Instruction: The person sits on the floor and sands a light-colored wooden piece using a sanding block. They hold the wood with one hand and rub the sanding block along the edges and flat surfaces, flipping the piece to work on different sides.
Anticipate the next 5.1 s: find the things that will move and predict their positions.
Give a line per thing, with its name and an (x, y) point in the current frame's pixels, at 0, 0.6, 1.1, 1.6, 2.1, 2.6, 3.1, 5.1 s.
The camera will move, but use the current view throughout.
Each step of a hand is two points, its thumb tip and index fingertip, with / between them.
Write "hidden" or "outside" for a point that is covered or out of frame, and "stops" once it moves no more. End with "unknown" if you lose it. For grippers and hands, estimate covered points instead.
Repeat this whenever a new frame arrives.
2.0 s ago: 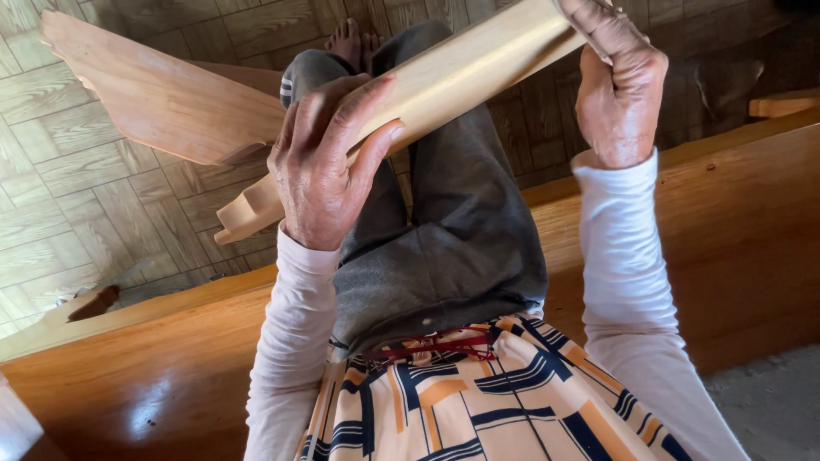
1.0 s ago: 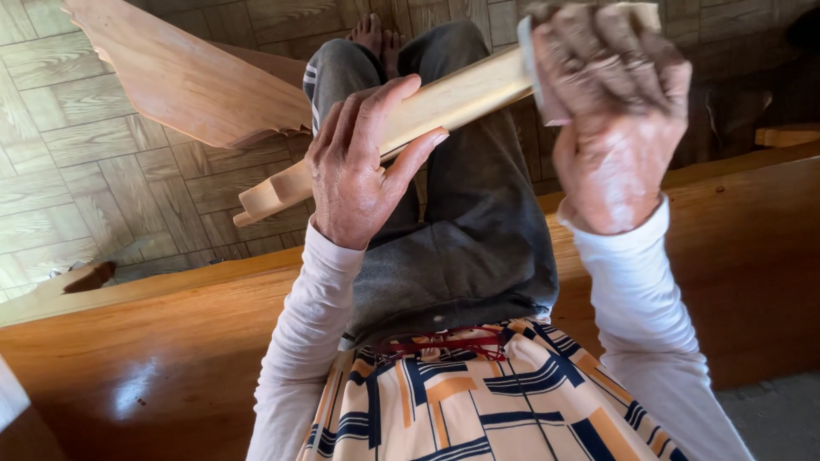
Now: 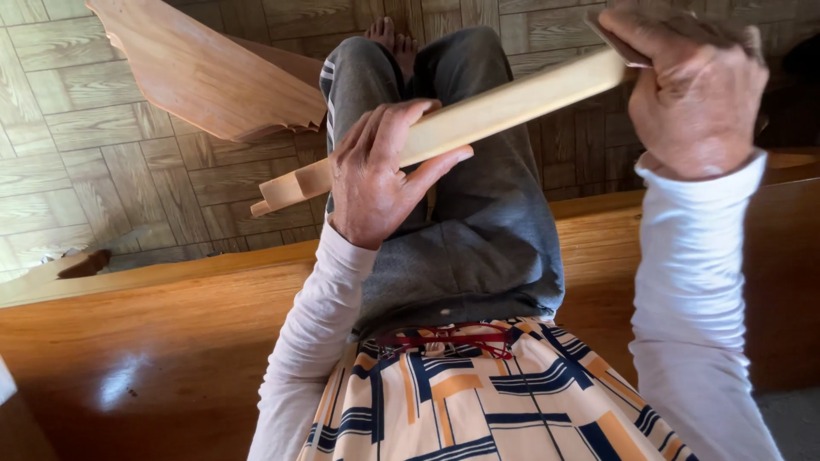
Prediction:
light wooden panel with scalloped end: (459, 124) (459, 133) (459, 134) (450, 135) (452, 138) (451, 137) (429, 159) (401, 106)
brown sanding block: (625, 41) (638, 45) (677, 41) (630, 75) (584, 107) (538, 114) (480, 151) (481, 16)
left hand: (465, 146)/(429, 106) (469, 157)/(429, 119) (468, 159)/(432, 124) (467, 160)/(431, 125) (469, 161)/(431, 128) (465, 161)/(428, 130) (458, 164)/(418, 135) (325, 23)/(337, 66)
right hand: (642, 46)/(605, 11) (654, 42)/(609, 19) (699, 42)/(630, 16) (644, 63)/(577, 18) (610, 72)/(532, 50) (522, 82)/(485, 69) (486, 111)/(431, 110) (484, 48)/(464, 11)

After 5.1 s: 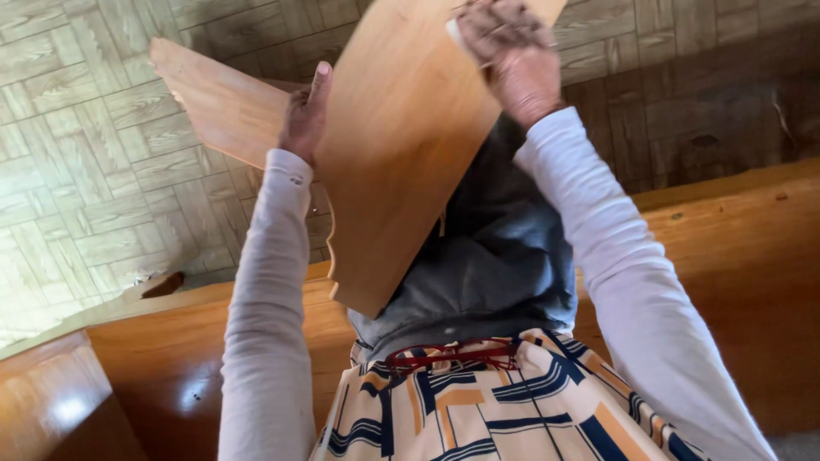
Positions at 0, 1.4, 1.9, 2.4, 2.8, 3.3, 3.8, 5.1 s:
light wooden panel with scalloped end: (404, 128) (411, 131) (418, 120) (413, 127) (416, 131) (407, 131) (396, 125) (402, 131)
brown sanding block: (477, 32) outside (395, 205) (506, 31) (523, 10) (465, 144) (408, 134) (457, 36)
left hand: (324, 64)/(342, 99) (347, 88)/(351, 105) (335, 76)/(319, 113) (340, 76)/(319, 113) (340, 76)/(321, 113) (334, 79)/(313, 116) (335, 76)/(310, 113) (319, 78)/(314, 116)
right hand: (484, 62)/(458, 30) (548, 19)/outside (397, 220)/(372, 214) (525, 51)/(515, 60) (540, 30)/(523, 14) (488, 153)/(443, 148) (426, 152)/(389, 143) (479, 61)/(444, 45)

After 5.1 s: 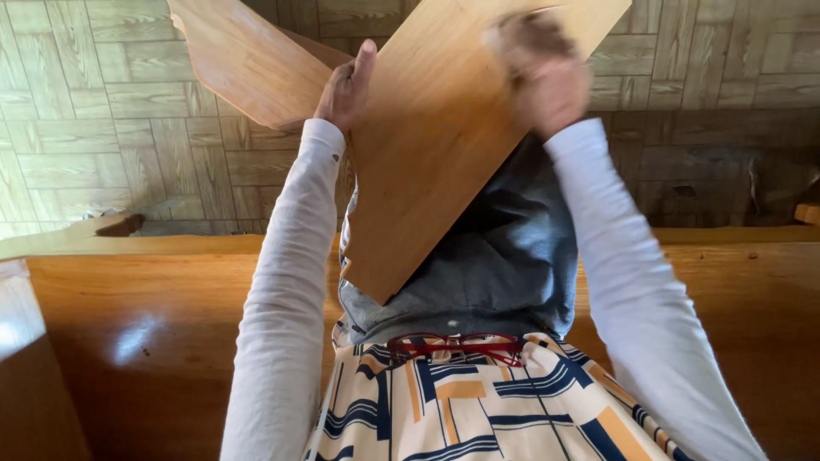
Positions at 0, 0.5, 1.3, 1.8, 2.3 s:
light wooden panel with scalloped end: (438, 118) (437, 112) (438, 154) (446, 117) (444, 110)
brown sanding block: (515, 36) (540, 5) (408, 80) (595, 26) (470, 163)
left hand: (369, 42)/(351, 81) (368, 42)/(366, 82) (379, 50)/(393, 57) (404, 41)/(371, 77) (400, 32)/(368, 76)
right hand: (529, 67)/(500, 41) (535, 18)/(525, 11) (415, 106)/(393, 80) (610, 48)/(577, 16) (478, 158)/(461, 142)

